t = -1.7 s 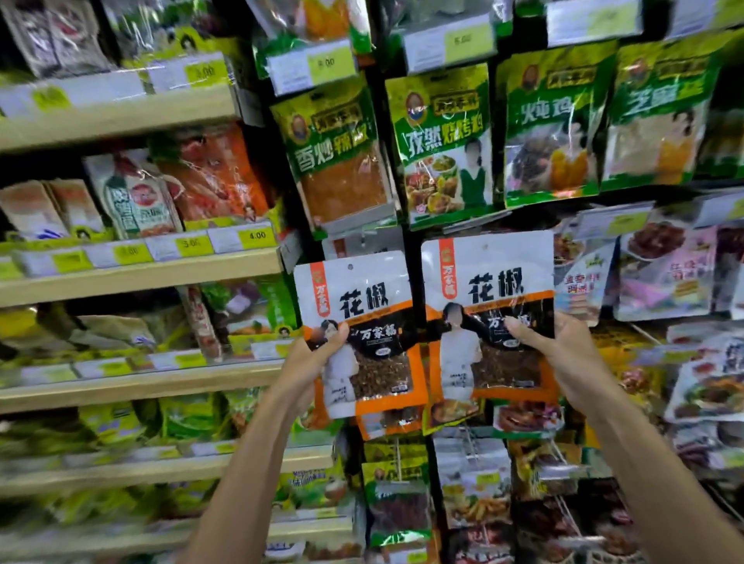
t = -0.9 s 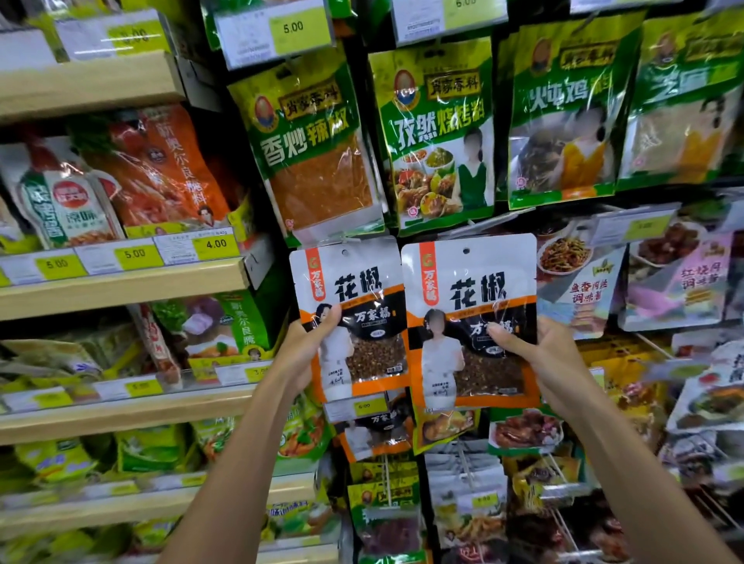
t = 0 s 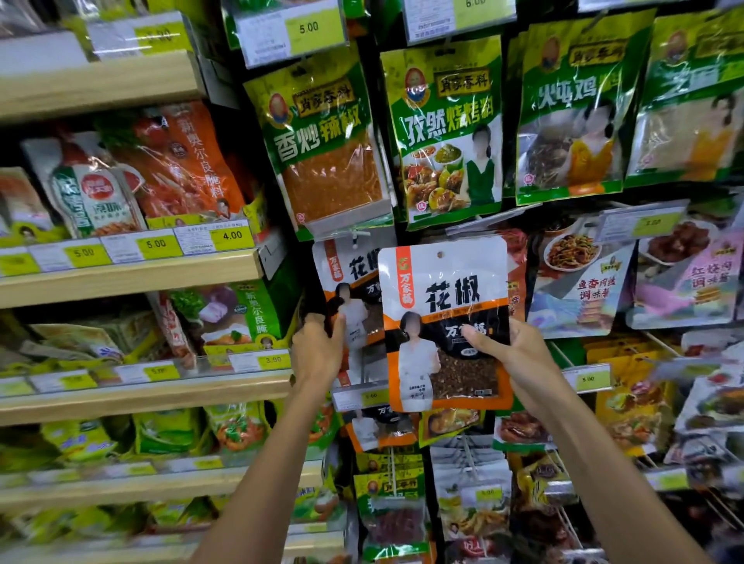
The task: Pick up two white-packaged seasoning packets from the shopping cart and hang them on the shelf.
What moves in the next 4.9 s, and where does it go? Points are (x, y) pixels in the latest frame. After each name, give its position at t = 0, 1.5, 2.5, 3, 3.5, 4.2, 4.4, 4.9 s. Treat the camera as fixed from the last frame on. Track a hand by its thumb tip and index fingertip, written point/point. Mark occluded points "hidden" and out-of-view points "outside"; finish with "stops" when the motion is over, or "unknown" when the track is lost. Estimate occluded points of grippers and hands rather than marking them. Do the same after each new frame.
white and orange peppercorn packet: (448, 323) (352, 295) (393, 290) stops
left hand: (341, 310)/(334, 331) (238, 266)/(226, 250) (477, 434)/(476, 436) outside outside outside outside outside
right hand: (463, 329)/(467, 335) (373, 296)/(376, 291) (580, 471)/(565, 466) outside outside outside outside outside

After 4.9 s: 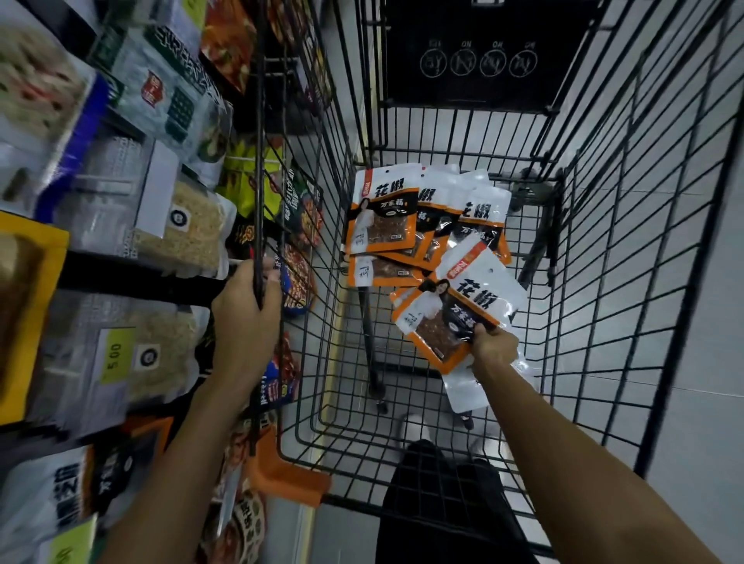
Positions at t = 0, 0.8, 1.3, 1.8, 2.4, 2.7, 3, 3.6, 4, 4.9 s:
white and orange peppercorn packet: (459, 302) (408, 296) (367, 280) (370, 275) (114, 532) hidden hidden hidden hidden hidden
white and orange peppercorn packet: hidden (503, 286) (465, 297) (488, 292) (583, 350) hidden hidden hidden hidden hidden
left hand: (273, 267)/(274, 259) (396, 300)/(387, 292) (363, 280)/(356, 282) (370, 267)/(354, 263) outside unknown
right hand: (479, 326)/(475, 331) (452, 300)/(434, 301) (470, 302)/(472, 306) (491, 292)/(493, 294) (561, 351)/(561, 336) unknown

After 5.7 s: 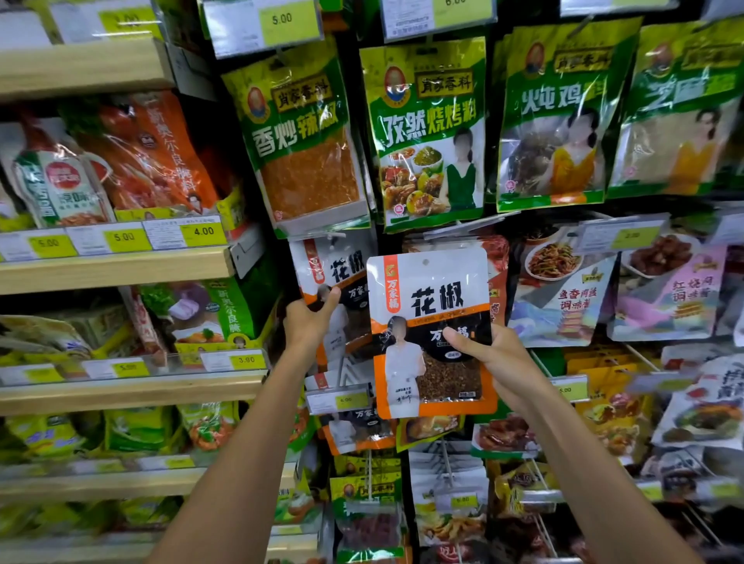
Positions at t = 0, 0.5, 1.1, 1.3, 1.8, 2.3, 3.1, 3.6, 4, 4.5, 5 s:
white and orange peppercorn packet: (336, 297) (329, 249) hidden hidden hidden hidden hidden hidden hidden hidden hidden
white and orange peppercorn packet: (432, 331) (359, 337) (335, 314) (336, 311) (342, 296) (354, 296) hidden hidden hidden hidden hidden
left hand: (334, 284)/(324, 314) (213, 258)/(204, 248) (215, 261)/(203, 244) (215, 261)/(201, 244) (216, 265)/(201, 246) (377, 357)/(371, 349) outside outside outside outside outside
right hand: (444, 332)/(439, 328) (374, 334)/(374, 330) (349, 309)/(353, 298) (347, 305)/(358, 297) (353, 292)/(363, 289) (496, 390)/(486, 385) outside outside outside outside outside

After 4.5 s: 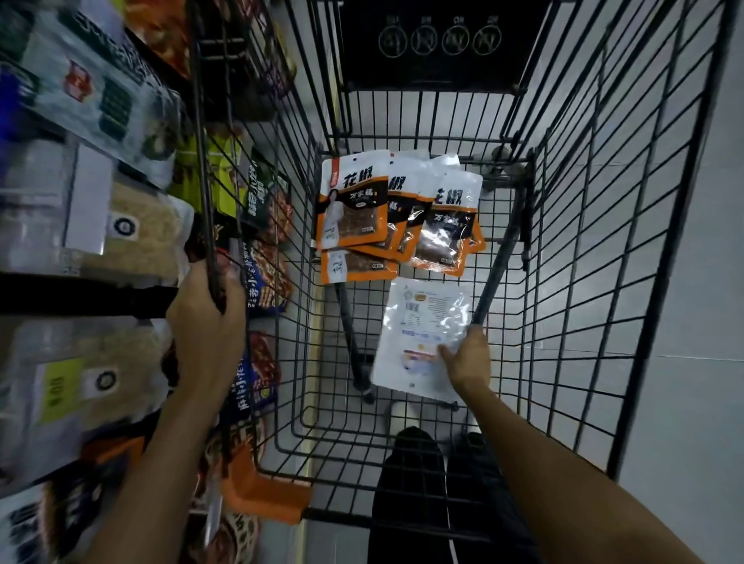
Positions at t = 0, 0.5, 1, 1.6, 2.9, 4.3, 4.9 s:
white and orange peppercorn packet: (422, 340) (386, 329) (393, 325) (417, 304) (347, 267) hidden hidden
left hand: (230, 270)/(230, 272) (228, 270)/(227, 265) (229, 270)/(230, 267) (215, 276)/(203, 259) (346, 267)/(330, 262) unknown
right hand: (445, 345)/(462, 332) (419, 352)/(388, 320) (422, 374)/(405, 344) (473, 308)/(455, 307) (431, 227)/(442, 223) unknown

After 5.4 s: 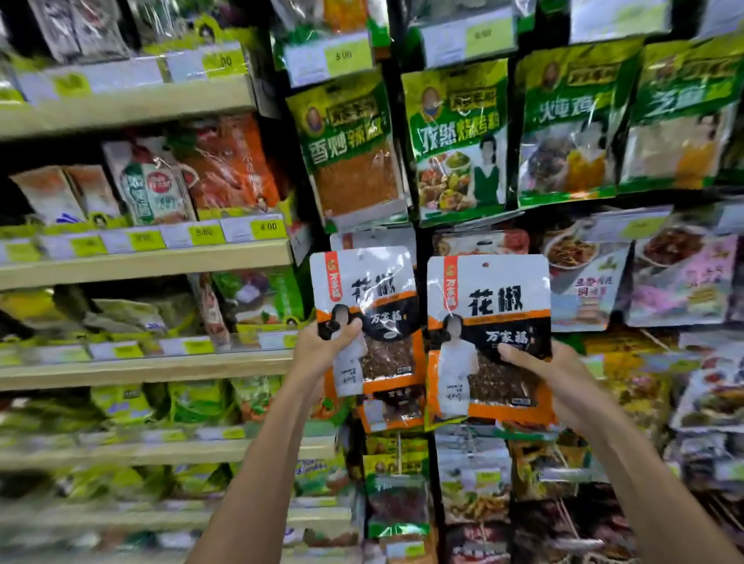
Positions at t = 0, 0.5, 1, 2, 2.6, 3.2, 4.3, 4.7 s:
white and orange peppercorn packet: (369, 320) (377, 299) (375, 296) (348, 273) hidden hidden hidden hidden
white and orange peppercorn packet: (489, 338) (477, 312) (467, 316) (410, 315) (378, 301) (377, 299) (380, 278) (380, 278)
left hand: (363, 324)/(351, 328) (373, 302)/(362, 291) (373, 297)/(357, 286) (268, 246)/(264, 238) (271, 251)/(263, 242) (268, 251)/(263, 240) (281, 267)/(277, 249) (491, 395)/(497, 409)
right hand: (499, 350)/(497, 340) (487, 323)/(484, 311) (478, 327)/(474, 319) (417, 324)/(416, 316) (386, 306)/(387, 300) (381, 305)/(384, 304) (422, 309)/(431, 309) (625, 464)/(605, 469)

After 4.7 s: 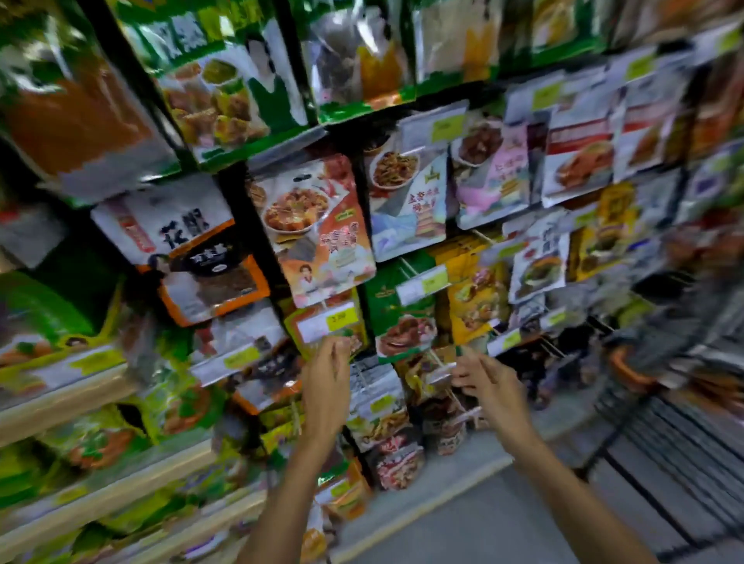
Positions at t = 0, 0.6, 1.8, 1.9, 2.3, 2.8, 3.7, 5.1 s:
white and orange peppercorn packet: hidden outside (725, 340) (722, 342) outside outside (737, 339) (636, 233)
left hand: (341, 341)/(352, 351) (635, 382)/(642, 387) (695, 293)/(687, 293) (694, 292)/(689, 293) (698, 284)/(698, 283) (742, 332)/(731, 333) (720, 349)/(714, 344) (652, 226)/(607, 250)
right hand: (466, 357)/(454, 366) outside (724, 366)/(720, 378) (715, 365)/(718, 378) outside outside outside outside

